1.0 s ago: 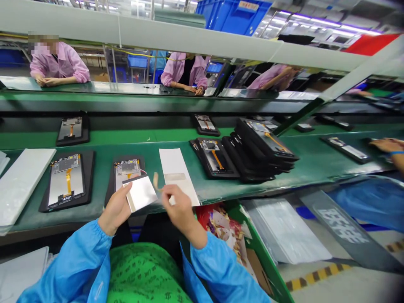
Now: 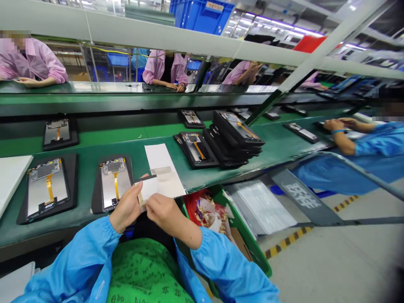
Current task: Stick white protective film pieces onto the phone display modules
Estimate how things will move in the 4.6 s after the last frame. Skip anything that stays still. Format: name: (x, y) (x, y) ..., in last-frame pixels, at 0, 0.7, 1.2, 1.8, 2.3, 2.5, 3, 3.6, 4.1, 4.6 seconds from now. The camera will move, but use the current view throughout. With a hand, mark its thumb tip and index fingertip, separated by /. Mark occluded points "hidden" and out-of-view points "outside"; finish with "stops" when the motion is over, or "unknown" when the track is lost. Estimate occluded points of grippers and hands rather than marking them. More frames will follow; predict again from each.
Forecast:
white rectangular pad with black edge: (148, 190) (153, 202) (91, 204) (110, 191) (118, 188) stops
left hand: (146, 181)/(149, 176) (143, 192)/(150, 183) (80, 206)/(79, 203) (102, 190)/(99, 189) (110, 187)/(105, 182) (111, 187)/(106, 181) (110, 188)/(108, 181) (109, 189)/(109, 185) (109, 189)/(110, 186) (108, 190)/(97, 178)
right hand: (150, 203)/(150, 209) (153, 221)/(157, 193) (119, 182)/(112, 179) (122, 169)/(118, 171) (129, 190)/(124, 180) (133, 193)/(126, 184) stops

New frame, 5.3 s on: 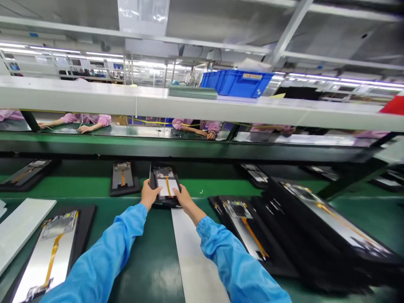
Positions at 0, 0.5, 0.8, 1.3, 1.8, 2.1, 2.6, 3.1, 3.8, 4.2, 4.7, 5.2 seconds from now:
white rectangular pad with black edge: (167, 187) (184, 181) stops
display module with orange cable on black tray: (165, 183) (183, 179) stops
display module with orange cable on black tray: (123, 178) (130, 175) (135, 181) (131, 259) (126, 257) stops
small translucent film piece: hidden hidden hidden hidden hidden hidden hidden (204, 252) (124, 230) stops
left hand: (161, 186)/(153, 178) (123, 174)/(117, 173) (127, 183)/(122, 176) (113, 272)/(111, 252) outside/(193, 290) outside/(196, 291) outside/(194, 291) outside/(197, 293) (112, 259)/(124, 246) (113, 257)/(124, 242) (118, 254)/(124, 239) (118, 251)/(126, 237)

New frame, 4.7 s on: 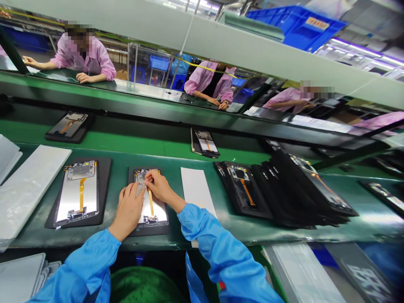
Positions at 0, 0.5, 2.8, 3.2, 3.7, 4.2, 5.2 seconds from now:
white rectangular pad with black edge: hidden hidden (23, 190) (156, 242) (169, 242) (173, 232) (197, 276)
tan adhesive backing strip: hidden hidden (47, 174) (175, 234) (184, 236) (172, 248) hidden
left hand: (140, 198)/(145, 188) (141, 196)/(146, 187) outside/(6, 167) (154, 222)/(151, 215) (175, 230)/(173, 223) (166, 216)/(167, 203) (193, 251)/(195, 241)

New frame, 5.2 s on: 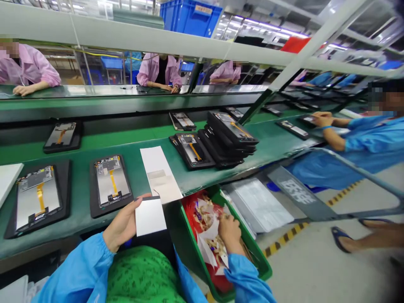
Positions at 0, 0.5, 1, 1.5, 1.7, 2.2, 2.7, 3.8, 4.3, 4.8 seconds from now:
white rectangular pad with black edge: (150, 216) (137, 206) (88, 219) (95, 207) (97, 205) (91, 207) (107, 192) (111, 187) stops
left hand: (142, 199)/(149, 195) (120, 206)/(118, 193) (73, 212)/(69, 208) (81, 197)/(81, 193) (85, 193)/(84, 189) (80, 194)/(77, 194) (98, 182)/(95, 180) (103, 178)/(100, 174) stops
right hand: (216, 212)/(215, 216) (137, 217)/(132, 199) (112, 191)/(113, 189) (112, 179)/(113, 180) (112, 180)/(115, 179) (115, 196)/(111, 188) (116, 156)/(116, 161) (124, 189)/(118, 185) (127, 190)/(120, 186) (128, 190)/(121, 186)

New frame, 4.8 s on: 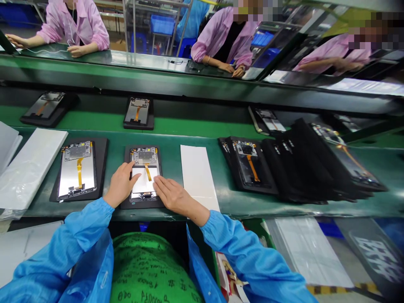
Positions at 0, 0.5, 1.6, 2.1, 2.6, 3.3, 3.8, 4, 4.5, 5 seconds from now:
display module with orange cable on black tray: (144, 175) (144, 175) (160, 156) (206, 109) (222, 116) stops
white rectangular pad with black edge: (144, 180) (144, 180) (163, 159) (208, 108) (223, 118) stops
display module with orange cable on black tray: (138, 112) (138, 112) (138, 112) (162, 109) (162, 112) (145, 193) (143, 187) stops
left hand: (138, 173)/(136, 162) (138, 173)/(135, 162) (150, 158)/(136, 146) (151, 113)/(146, 110) (151, 114)/(147, 113) (138, 200)/(125, 182) (189, 197)/(192, 190) (188, 198)/(192, 190) (189, 200)/(194, 192) (189, 201)/(195, 194)
right hand: (162, 192)/(154, 186) (161, 193)/(153, 186) (177, 168)/(176, 164) (213, 111)/(212, 113) (169, 126)/(173, 124) (183, 201)/(180, 191) unknown

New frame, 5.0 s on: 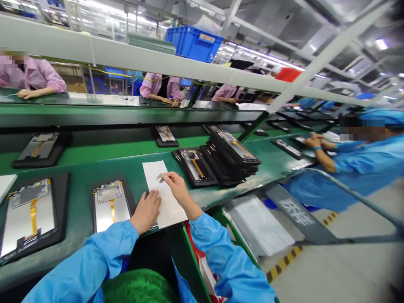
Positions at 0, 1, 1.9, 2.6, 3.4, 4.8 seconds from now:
small translucent film piece: (160, 178) (161, 173) (103, 195) (102, 196) (103, 195) hidden
left hand: (155, 210)/(159, 202) (152, 185)/(157, 182) (86, 220)/(100, 208) (92, 216)/(104, 204) (96, 213)/(105, 200) outside
right hand: (164, 177)/(163, 179) (162, 173)/(162, 175) (107, 197)/(106, 200) stops

